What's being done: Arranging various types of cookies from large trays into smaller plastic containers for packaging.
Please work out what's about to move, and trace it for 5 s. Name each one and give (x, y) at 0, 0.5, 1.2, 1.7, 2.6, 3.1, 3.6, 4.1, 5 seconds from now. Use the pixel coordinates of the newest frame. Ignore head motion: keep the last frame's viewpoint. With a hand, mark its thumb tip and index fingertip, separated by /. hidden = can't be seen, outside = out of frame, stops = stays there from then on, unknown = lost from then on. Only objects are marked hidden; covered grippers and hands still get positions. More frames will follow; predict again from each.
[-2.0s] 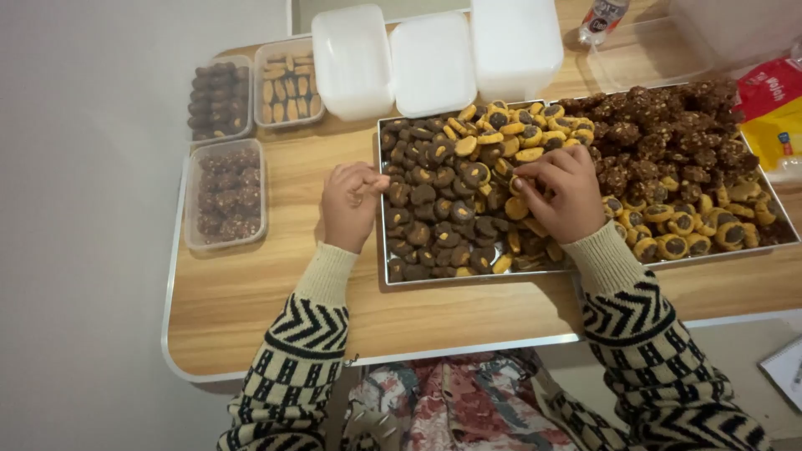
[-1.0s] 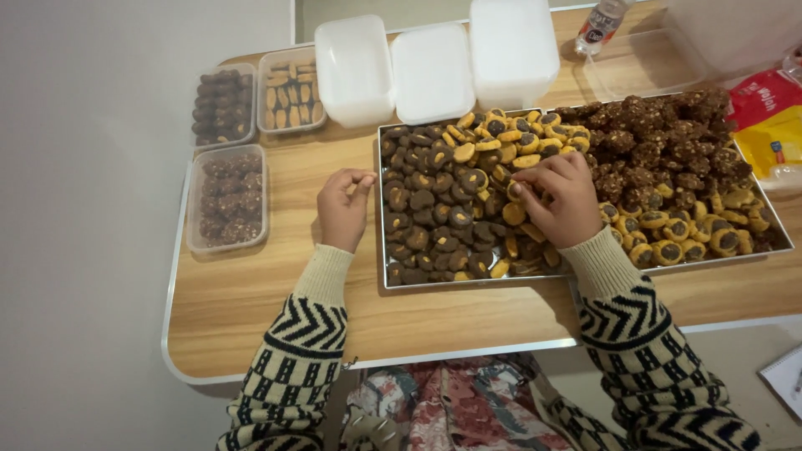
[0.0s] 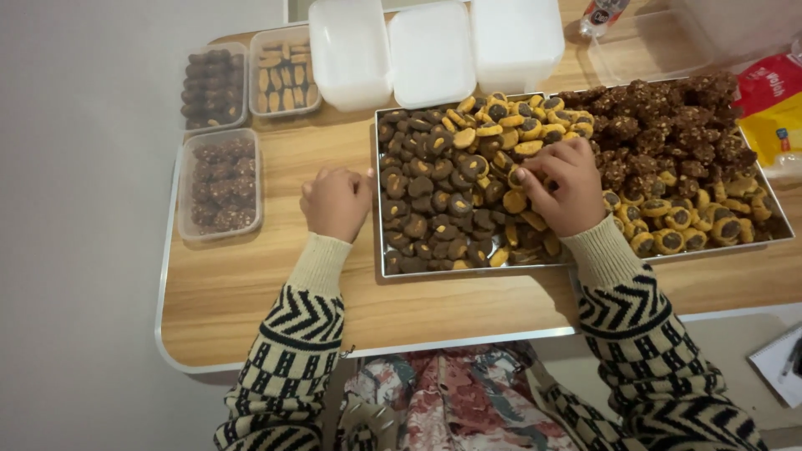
clear empty plastic container: (348, 45) (348, 45) (348, 45) (348, 45) (348, 45) (344, 30) (301, 10) (344, 31) (334, 28)
left hand: (365, 182)/(363, 202) (364, 179)/(366, 184) (363, 171)/(358, 181) (341, 96)/(330, 79) (320, 69)/(317, 69) (307, 89)/(289, 75) (290, 76)/(256, 49) (298, 73)/(301, 50) (290, 73)/(305, 64)
right hand: (519, 169)/(523, 171) (523, 160)/(533, 176) (534, 160)/(540, 183) (534, 160)/(537, 175) (529, 160)/(535, 175) stops

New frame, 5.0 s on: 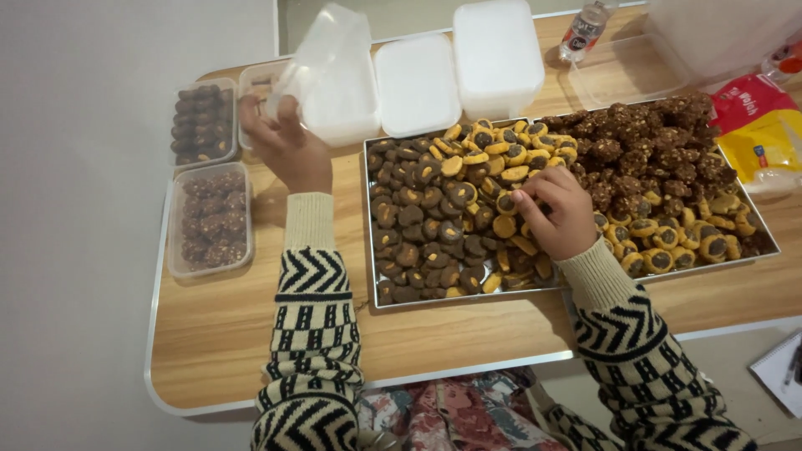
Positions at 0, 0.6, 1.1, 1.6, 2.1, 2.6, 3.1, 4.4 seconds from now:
clear empty plastic container: (321, 69) (331, 94) (327, 82) (342, 93) (326, 79) (334, 72) (340, 70) (344, 86)
stack of empty translucent containers: (340, 91) (340, 91) (340, 91) (340, 91) (338, 76) (343, 76) (346, 75) (348, 92)
left hand: (279, 112)/(293, 104) (269, 126)/(285, 133) (263, 111)/(276, 97) (274, 119)/(292, 126) (307, 110)/(321, 86) (341, 133)/(323, 89) (326, 115)/(326, 77) (355, 143)/(335, 103)

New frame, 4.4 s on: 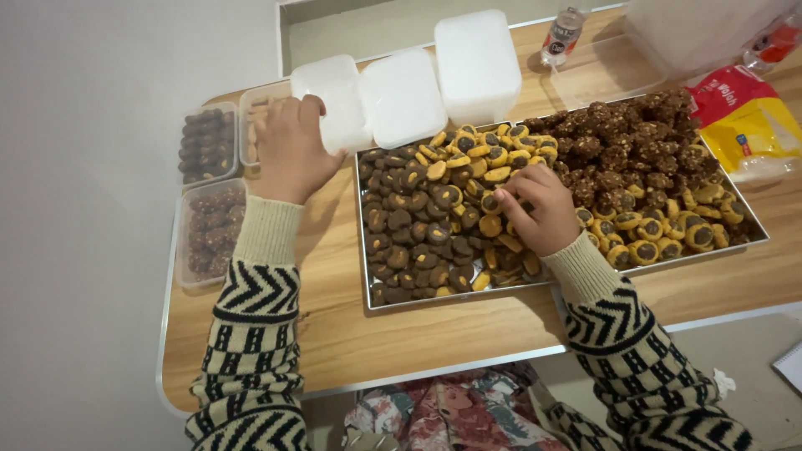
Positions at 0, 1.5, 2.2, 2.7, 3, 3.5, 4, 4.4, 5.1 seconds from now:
clear empty plastic container: (328, 100) (298, 116) (300, 201) (320, 254) (326, 252) (327, 257) stops
left hand: (342, 152)/(320, 116) (267, 145)/(254, 137) (255, 206)/(254, 194) (274, 264)/(279, 258) (284, 276)/(288, 276) (295, 273)/(292, 267) (286, 266)/(289, 261) (278, 264)/(289, 265) (290, 268)/(293, 261)
right hand: (496, 190)/(503, 199) (495, 189)/(500, 201) (495, 192)/(501, 202) (499, 191)/(506, 204) (504, 192)/(510, 203) (508, 186)/(511, 203) (515, 187)/(516, 203) stops

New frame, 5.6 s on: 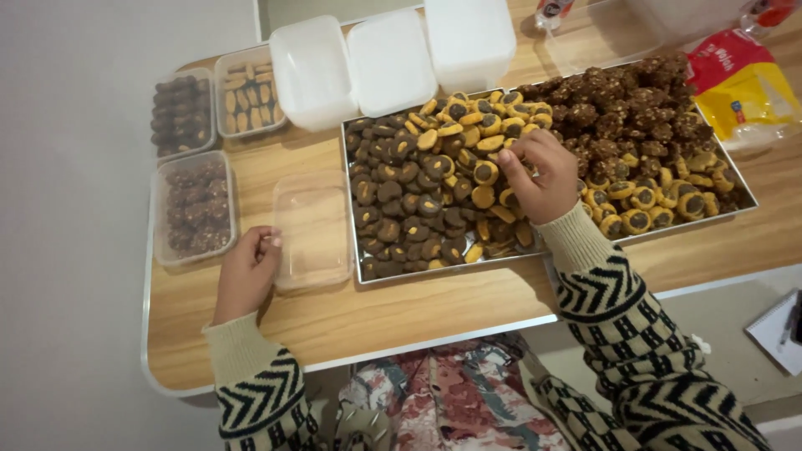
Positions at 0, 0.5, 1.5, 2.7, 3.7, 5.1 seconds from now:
clear empty plastic container: (312, 232) (312, 232) (307, 235) (404, 342) (433, 309) (439, 309)
round yellow cookie with chocolate center: hidden hidden (532, 188) (532, 188) (532, 188) (478, 281)
left hand: (276, 243)/(278, 234) (279, 250)/(279, 240) (293, 283)/(266, 277) (345, 333)/(356, 307) (404, 377)/(374, 323) (401, 375)/(375, 320)
right hand: (501, 149)/(507, 168) (483, 158)/(485, 163) (537, 210)/(529, 211) (460, 382)/(455, 352) (496, 350)/(489, 318) (481, 286)/(485, 258)

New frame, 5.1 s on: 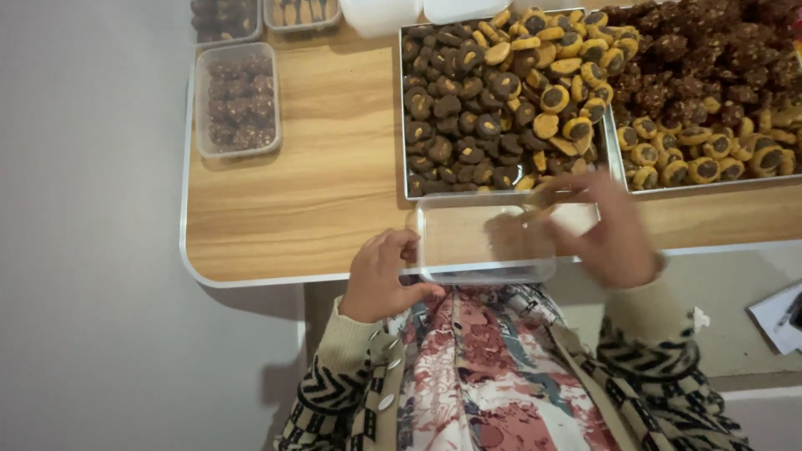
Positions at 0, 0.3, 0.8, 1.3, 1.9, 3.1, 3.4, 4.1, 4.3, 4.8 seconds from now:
round yellow cookie with chocolate center: (536, 210) (472, 238) (449, 222) (438, 218) stops
round yellow cookie with chocolate center: (644, 179) (644, 179) (644, 179) (644, 179) (644, 179) (644, 179) (644, 183) (602, 190) (493, 233) (473, 239)
right hand: (535, 217)/(544, 189) (477, 254)/(477, 235) (475, 263)/(478, 247) (460, 260)/(453, 221) (500, 214)/(492, 197) (668, 187)/(643, 161) (659, 194)/(636, 166) (606, 202)/(610, 181) (486, 245)/(483, 218) (473, 241)/(476, 225)

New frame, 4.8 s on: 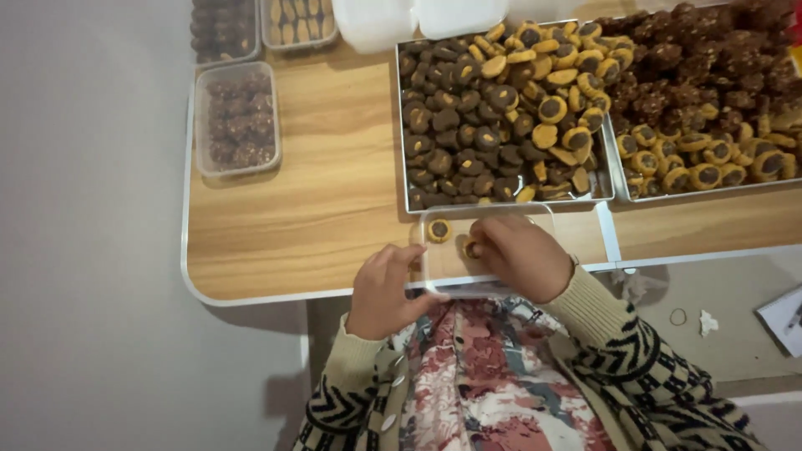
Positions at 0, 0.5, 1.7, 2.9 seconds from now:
round yellow cookie with chocolate center: (474, 249) (466, 253) (454, 250) (440, 254)
right hand: (473, 251)/(476, 235) (483, 261)/(483, 253) (491, 267)/(478, 268) (483, 268)/(471, 272)

